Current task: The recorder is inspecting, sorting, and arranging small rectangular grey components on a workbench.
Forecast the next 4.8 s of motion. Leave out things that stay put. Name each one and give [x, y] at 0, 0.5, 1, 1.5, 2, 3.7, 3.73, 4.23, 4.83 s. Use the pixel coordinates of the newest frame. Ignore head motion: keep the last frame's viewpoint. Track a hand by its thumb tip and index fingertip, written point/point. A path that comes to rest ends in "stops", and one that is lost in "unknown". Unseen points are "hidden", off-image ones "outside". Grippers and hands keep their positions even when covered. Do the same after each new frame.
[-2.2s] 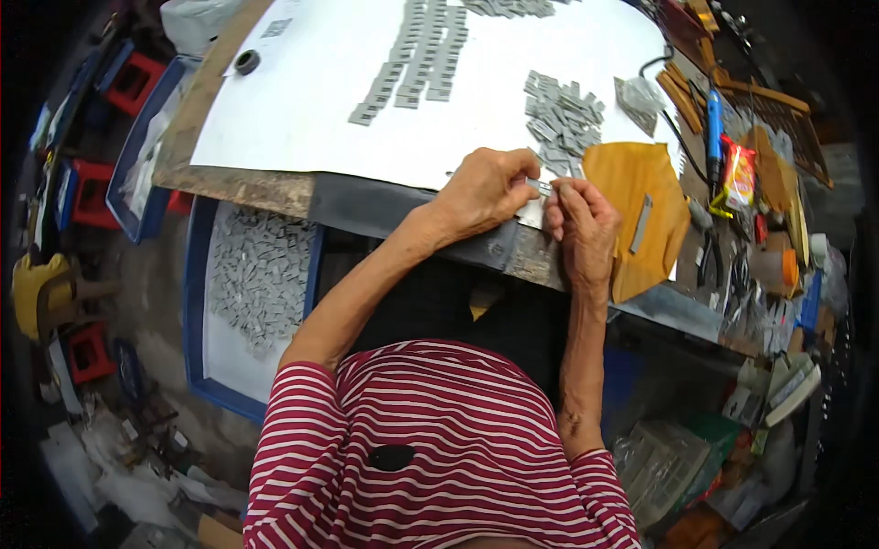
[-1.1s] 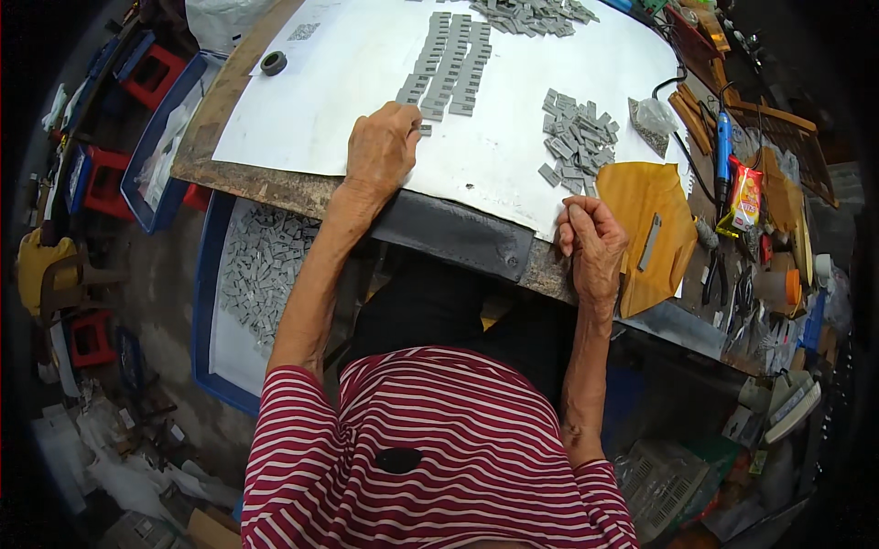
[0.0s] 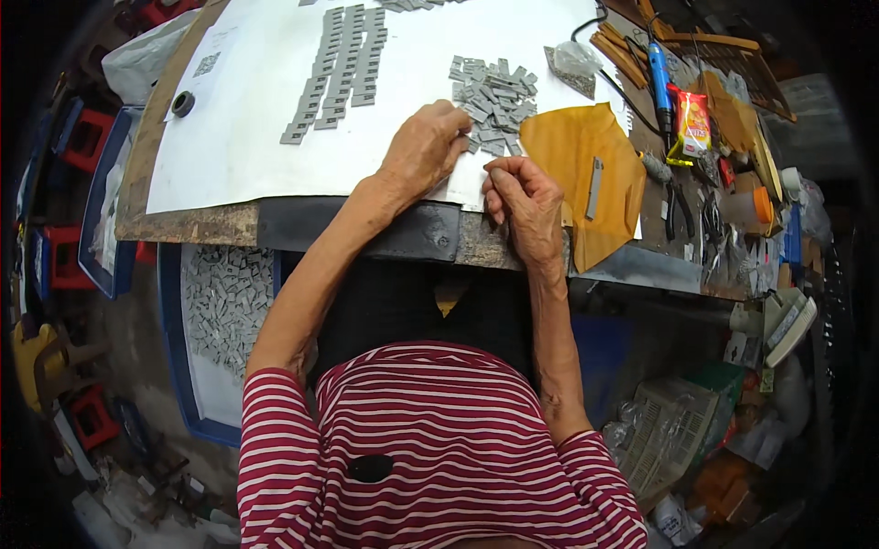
small grey rectangular component: [470, 143] [469, 136] [474, 140] [476, 146] [477, 146] [484, 165] [484, 165] [482, 173] [480, 171]
left hand: [460, 139]/[464, 127] [458, 140]/[456, 132] [460, 141]/[464, 136] [466, 147]/[472, 140] [470, 147]/[479, 140] [472, 158]/[482, 158] [473, 158]/[483, 158] [474, 163]/[482, 167] [471, 163]/[479, 168]
right hand: [496, 171]/[486, 170] [506, 172]/[497, 170] [613, 163]/[611, 159] [606, 167]/[609, 163] [612, 164]/[612, 161] [500, 168]/[500, 165] [499, 169]/[499, 166] [493, 174]/[497, 171] [492, 169]/[496, 168]

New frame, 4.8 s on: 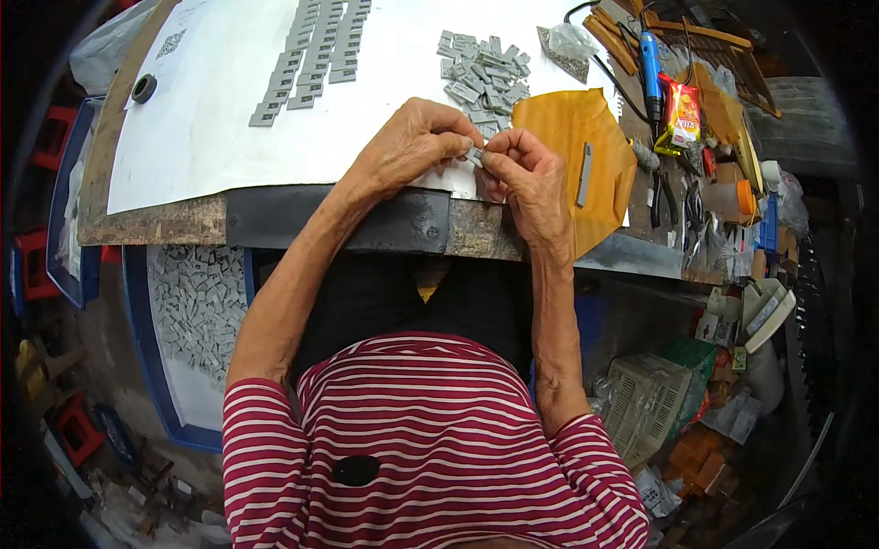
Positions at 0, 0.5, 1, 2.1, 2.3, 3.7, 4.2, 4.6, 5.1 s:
small grey rectangular component: [475, 156] [474, 155] [470, 155] [477, 150] [484, 152] [344, 105] [342, 97] [343, 91] [340, 89]
left hand: [466, 147]/[473, 152] [464, 145]/[473, 149] [464, 146]/[469, 146] [464, 139]/[471, 138] [472, 144]/[477, 141] [347, 110]/[340, 97] [336, 103]/[333, 90] [337, 95]/[332, 85] [338, 93]/[337, 83]

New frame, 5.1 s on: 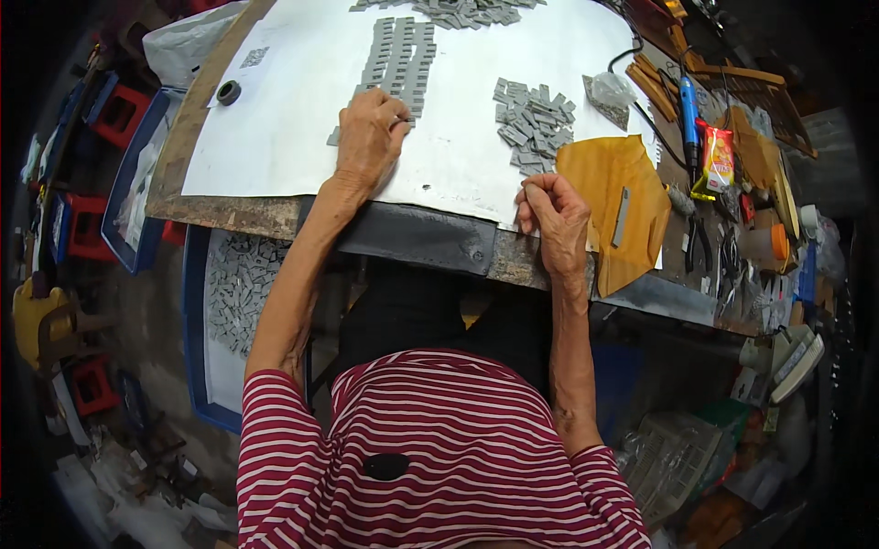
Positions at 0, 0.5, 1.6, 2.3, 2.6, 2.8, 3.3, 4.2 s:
left hand: [405, 126]/[406, 118] [515, 156]/[515, 149] [518, 161]/[517, 157] [525, 150]/[523, 146] stops
right hand: [529, 184]/[524, 186] [542, 189]/[536, 188] [638, 197]/[636, 195] [628, 198]/[632, 196] [631, 198]/[633, 197] [631, 196]/[635, 196] [628, 196]/[631, 194] [622, 196]/[629, 195]

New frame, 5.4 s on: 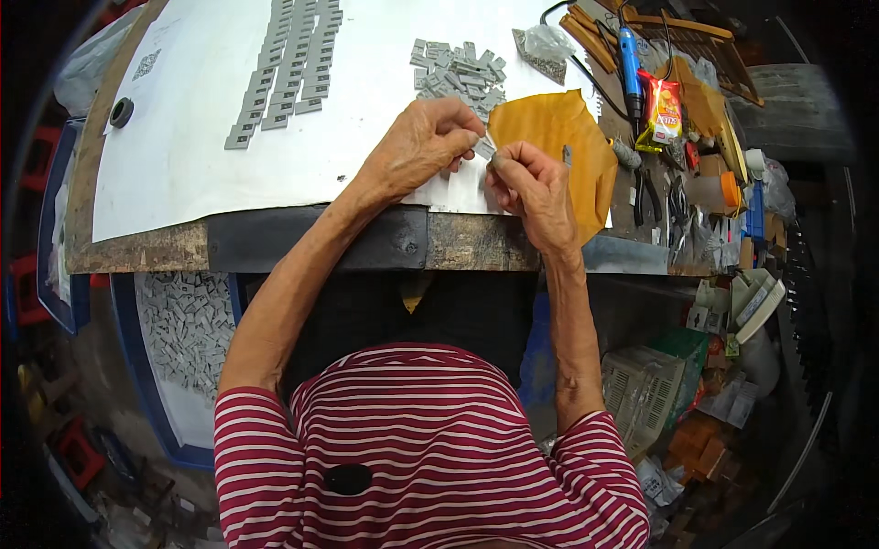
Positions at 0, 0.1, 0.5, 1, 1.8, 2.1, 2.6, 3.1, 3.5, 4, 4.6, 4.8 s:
small grey rectangular component: [483, 148] [482, 148] [481, 144] [478, 157] [477, 163] [478, 163] [479, 155] [471, 158] [418, 150] [371, 35] [365, 1] outside
left hand: [476, 138]/[479, 136] [474, 138]/[478, 136] [472, 135]/[477, 133] [470, 143]/[478, 142] [472, 147]/[481, 150] [473, 150]/[480, 152] [472, 146]/[477, 145] [459, 161]/[463, 149] [409, 154]/[409, 137] [361, 41]/[359, 34] [358, 6]/outside [356, 2]/outside
right hand: [499, 159]/[495, 171] [496, 159]/[493, 171] [494, 162]/[492, 174] [489, 163]/[490, 178] [486, 166]/[486, 173] [486, 164]/[481, 166] [489, 154]/[483, 157] [481, 155]/[476, 158] [474, 152]/[464, 162] [462, 185]/[462, 176] [452, 192]/[452, 185] [450, 189]/[451, 181]

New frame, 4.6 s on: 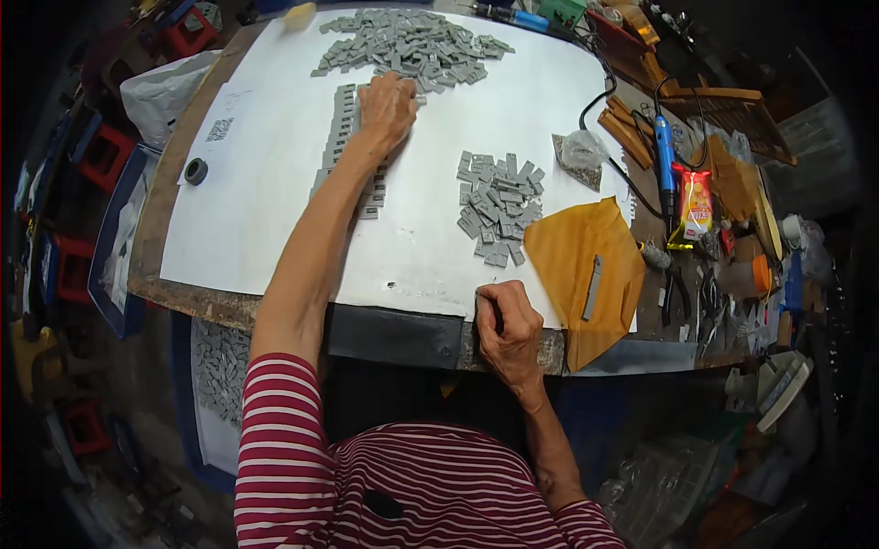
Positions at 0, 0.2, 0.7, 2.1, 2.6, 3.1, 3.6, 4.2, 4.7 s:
small grey rectangular component: hidden hidden hidden [492, 209] [495, 212] [495, 210] [493, 207] [494, 215] [509, 238]
left hand: [413, 104]/[410, 97] [411, 99]/[407, 93] [457, 156]/[458, 148] [487, 220]/[493, 204] [491, 221]/[499, 207] [493, 220]/[500, 206] [492, 219]/[497, 204] [500, 228]/[498, 210] [514, 247]/[512, 233]
right hand: [487, 300]/[486, 295] [486, 297]/[486, 291] [484, 297]/[485, 293] [606, 271]/[604, 265] [601, 260]/[605, 261] [596, 257]/[602, 260] [595, 254]/[604, 257] [610, 256]/[607, 264] [567, 260]/[560, 263]

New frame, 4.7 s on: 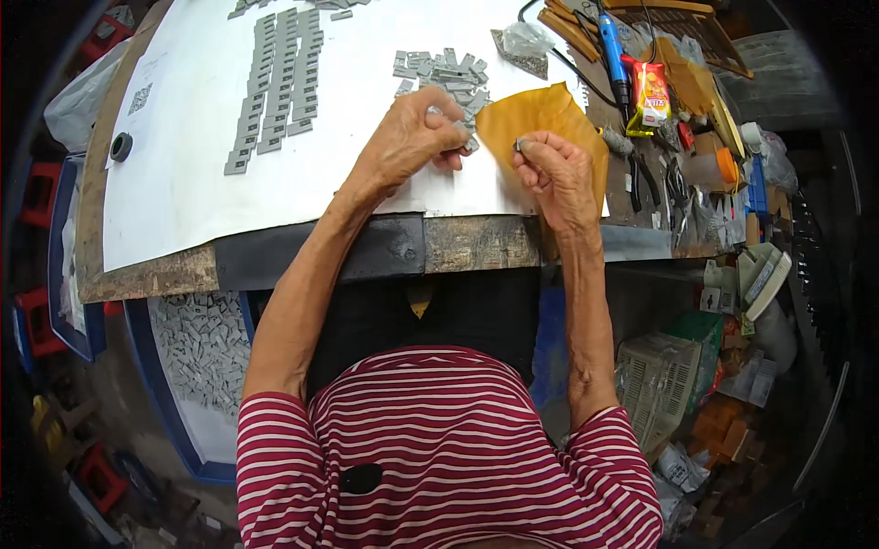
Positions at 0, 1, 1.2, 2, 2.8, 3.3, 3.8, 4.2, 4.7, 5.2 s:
small grey rectangular component: [459, 126] [471, 141] [472, 146] [476, 148] [475, 148] [478, 143] [477, 138] [483, 138] [478, 131] [447, 107]
left hand: [466, 133]/[462, 122] [466, 132]/[470, 129] [465, 134]/[469, 133] [472, 138]/[475, 137] [470, 137]/[473, 134] [471, 130]/[473, 129] [469, 126]/[473, 127] [473, 131]/[477, 126] [468, 132]/[470, 126] [448, 115]/[446, 106]
right hand: [525, 142]/[519, 147] [498, 148]/[493, 149] [492, 148]/[488, 148] [488, 145]/[483, 146] [485, 144]/[482, 144] [493, 138]/[485, 141] [491, 134]/[485, 144] [495, 132]/[493, 146] [506, 130]/[494, 138] [441, 194]/[441, 183]

